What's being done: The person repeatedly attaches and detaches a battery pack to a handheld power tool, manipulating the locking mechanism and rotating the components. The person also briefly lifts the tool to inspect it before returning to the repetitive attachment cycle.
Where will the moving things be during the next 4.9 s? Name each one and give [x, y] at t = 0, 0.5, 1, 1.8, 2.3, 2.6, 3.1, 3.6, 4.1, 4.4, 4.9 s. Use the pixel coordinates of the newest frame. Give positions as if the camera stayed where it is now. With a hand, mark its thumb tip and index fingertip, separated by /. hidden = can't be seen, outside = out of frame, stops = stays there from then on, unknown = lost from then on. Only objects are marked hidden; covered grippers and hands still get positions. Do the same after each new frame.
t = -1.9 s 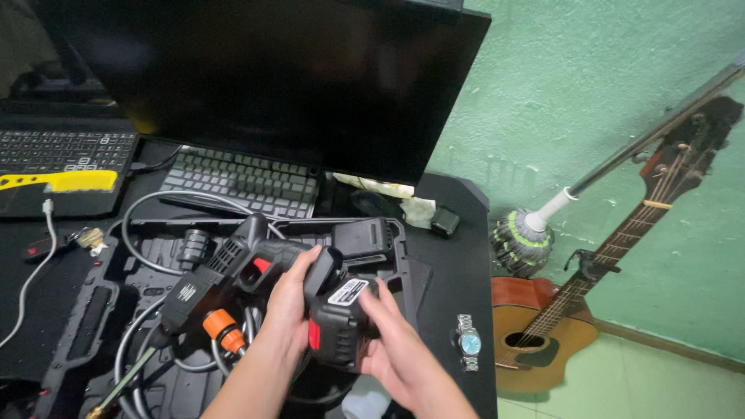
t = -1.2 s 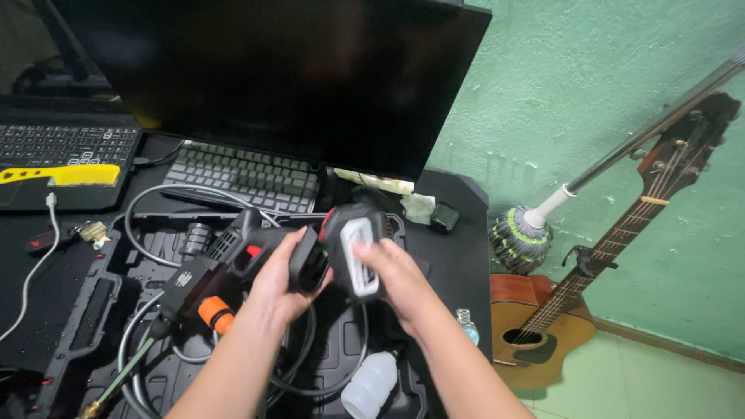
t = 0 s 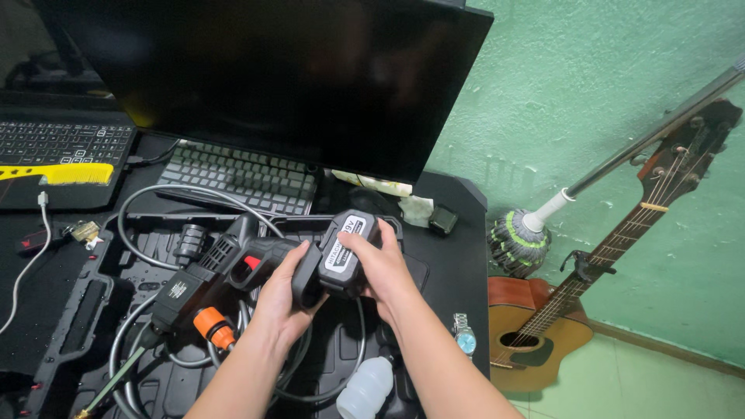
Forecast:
black battery pack with white label: [347, 249] [344, 257] [346, 253] [353, 257] [343, 258] [345, 263] [341, 270] [333, 243] [332, 257] [346, 264] [365, 269]
left hand: [302, 244]/[314, 247] [298, 246]/[307, 250] [307, 249]/[323, 259] [306, 255]/[322, 262] [307, 256]/[320, 261] [310, 258]/[314, 262] [302, 254]/[326, 262] [298, 227]/[325, 231] [297, 238]/[323, 241] [307, 250]/[330, 254] [311, 262]/[335, 265]
right hand: [341, 235]/[361, 217] [336, 247]/[368, 229] [338, 237]/[365, 216] [352, 233]/[361, 225] [333, 247]/[359, 220] [335, 255]/[364, 227] [335, 258]/[366, 238] [330, 209]/[340, 209] [336, 223]/[342, 219] [349, 231]/[367, 226] [382, 230]/[378, 231]

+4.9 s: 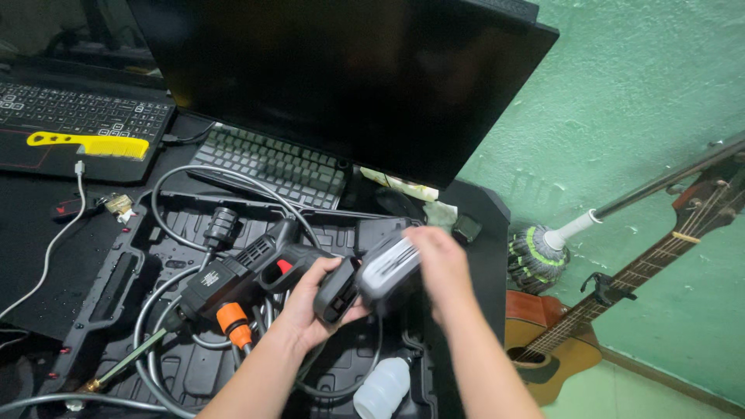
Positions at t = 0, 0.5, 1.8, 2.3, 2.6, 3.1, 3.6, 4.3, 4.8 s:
black cordless pressure washer gun: [244, 267] [233, 253] [239, 251] [240, 254] [234, 253] [237, 252] [239, 254] [242, 262] [246, 259]
black battery pack with white label: [390, 271] [387, 262] [364, 244] [369, 250] [365, 249] [371, 253] [368, 263] [377, 283] [383, 266]
left hand: [335, 258]/[358, 264] [321, 229]/[348, 244] [321, 230]/[347, 242] [325, 237]/[352, 250] [327, 233]/[348, 240] [335, 237]/[345, 247] [340, 254]/[350, 257] [342, 268]/[354, 269] [342, 258]/[357, 265]
right hand: [411, 233]/[405, 234] [400, 216]/[398, 230] [378, 195]/[373, 205] [382, 207]/[378, 218] [370, 213]/[366, 210] [360, 231]/[377, 224] [357, 245]/[377, 227] [379, 258]/[385, 248] [387, 241]/[399, 238]

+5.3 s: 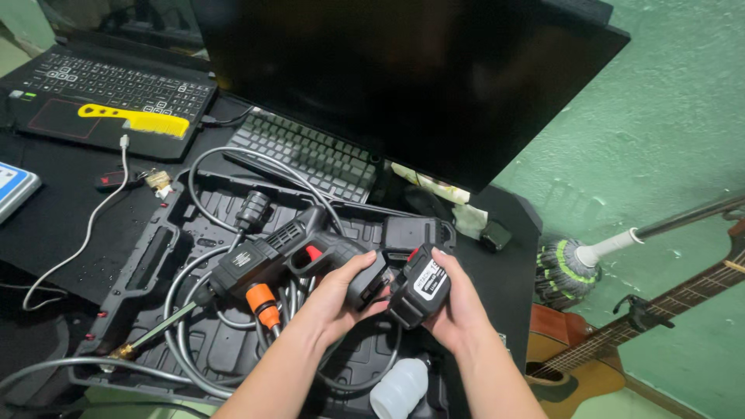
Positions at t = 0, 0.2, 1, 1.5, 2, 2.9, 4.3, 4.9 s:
black cordless pressure washer gun: [276, 248] [278, 249] [275, 249] [271, 249] [273, 251] [274, 248] [268, 266] [270, 263]
black battery pack with white label: [421, 286] [417, 284] [409, 275] [397, 273] [387, 291] [377, 292] [366, 325] [364, 324]
left hand: [369, 255]/[381, 265] [372, 255]/[384, 265] [372, 256]/[382, 263] [368, 251]/[379, 257] [369, 249]/[382, 256] [360, 258]/[370, 269] [355, 311]/[322, 308] [361, 314]/[345, 302]
right hand: [437, 250]/[417, 258] [433, 250]/[414, 257] [417, 247]/[419, 247] [397, 251]/[415, 243] [384, 265]/[407, 263] [416, 305]/[429, 294] [376, 322]/[386, 299] [379, 306]/[383, 289]

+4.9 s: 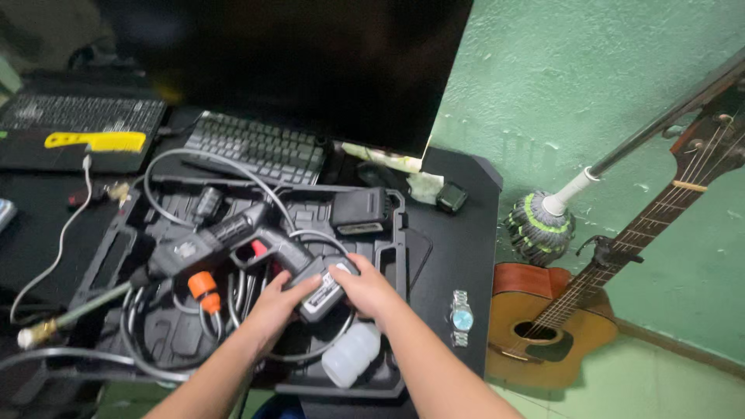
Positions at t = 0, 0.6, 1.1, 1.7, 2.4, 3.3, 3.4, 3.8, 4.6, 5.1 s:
black cordless pressure washer gun: [221, 242] [232, 247] [206, 210] [222, 214] [223, 221] [223, 216] [218, 217] [207, 217] [213, 221] [207, 216]
black battery pack with white label: [324, 289] [324, 316] [308, 281] [315, 281] [322, 280] [334, 258] [350, 246] [331, 284] stops
black battery pack with white label: [360, 211] [360, 211] [360, 211] [360, 211] [360, 211] [360, 211] [360, 211] [360, 211] [349, 216] [337, 219]
left hand: [316, 278]/[308, 273] [324, 299]/[320, 283] [308, 248]/[303, 240] [306, 236]/[301, 240] [310, 250]/[301, 257] [312, 244]/[303, 250] [307, 246]/[295, 251] [296, 229]/[289, 239] [300, 227]/[298, 238] [288, 224]/[291, 236]
right hand: [329, 267]/[342, 256] [342, 272]/[338, 283] [339, 235]/[332, 241] [338, 246]/[333, 285] [344, 250]/[338, 283] [354, 233]/[357, 264] [367, 220]/[371, 254] [315, 257]/[339, 286] [365, 238]/[366, 197] [336, 233]/[364, 210]

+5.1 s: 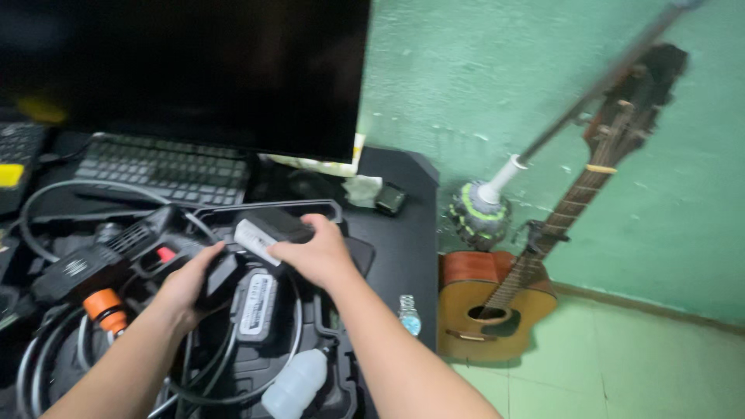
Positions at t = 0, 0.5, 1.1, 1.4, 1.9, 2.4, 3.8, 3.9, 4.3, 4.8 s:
black cordless pressure washer gun: [119, 250] [114, 252] [111, 260] [103, 250] [111, 247] [127, 252] [146, 253] stops
black battery pack with white label: [274, 235] [265, 257] [238, 301] [250, 286] [251, 286] [265, 248] [306, 273] [307, 278] [296, 255] [295, 277]
left hand: [221, 246]/[227, 257] [202, 243]/[216, 251] [191, 258]/[213, 265] [181, 249]/[199, 254] [194, 242]/[213, 246] [220, 227]/[240, 233] [242, 249]/[261, 254] [241, 249]/[262, 256] [240, 243]/[257, 247] [235, 233]/[256, 238]
right hand: [273, 253]/[304, 222] [282, 238]/[300, 214] [246, 267]/[260, 255] [274, 249]/[266, 256] [286, 266]/[254, 270] [258, 253]/[287, 218] [304, 241]/[302, 238] [303, 245]/[300, 243] [310, 224]/[320, 214] [332, 229]/[286, 254]

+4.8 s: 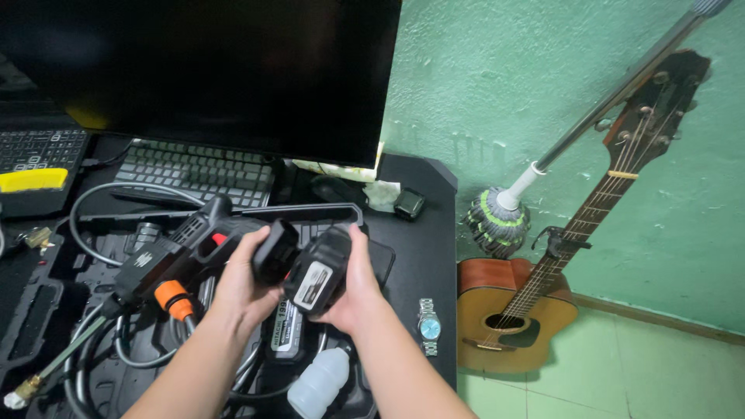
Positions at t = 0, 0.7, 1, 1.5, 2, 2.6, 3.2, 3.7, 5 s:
black cordless pressure washer gun: [180, 244] [179, 241] [181, 238] [183, 240] [191, 236] [185, 239] [194, 234] stops
black battery pack with white label: [319, 274] [327, 216] [313, 234] [312, 240] [320, 245] [321, 244] [329, 248] [340, 262] [322, 258]
left hand: [263, 229]/[282, 235] [256, 227]/[288, 234] [262, 234]/[285, 239] [274, 235]/[290, 242] [275, 236]/[292, 240] [275, 232]/[288, 236] [287, 240]/[297, 239] [284, 249]/[299, 252] [286, 248]/[293, 249]
right hand: [355, 228]/[311, 251] [338, 194]/[333, 192] [314, 205]/[327, 190] [308, 220]/[324, 207] [315, 221]/[327, 212] [315, 222]/[330, 211] [333, 223]/[340, 218] [345, 233]/[349, 233] [321, 232]/[334, 221]

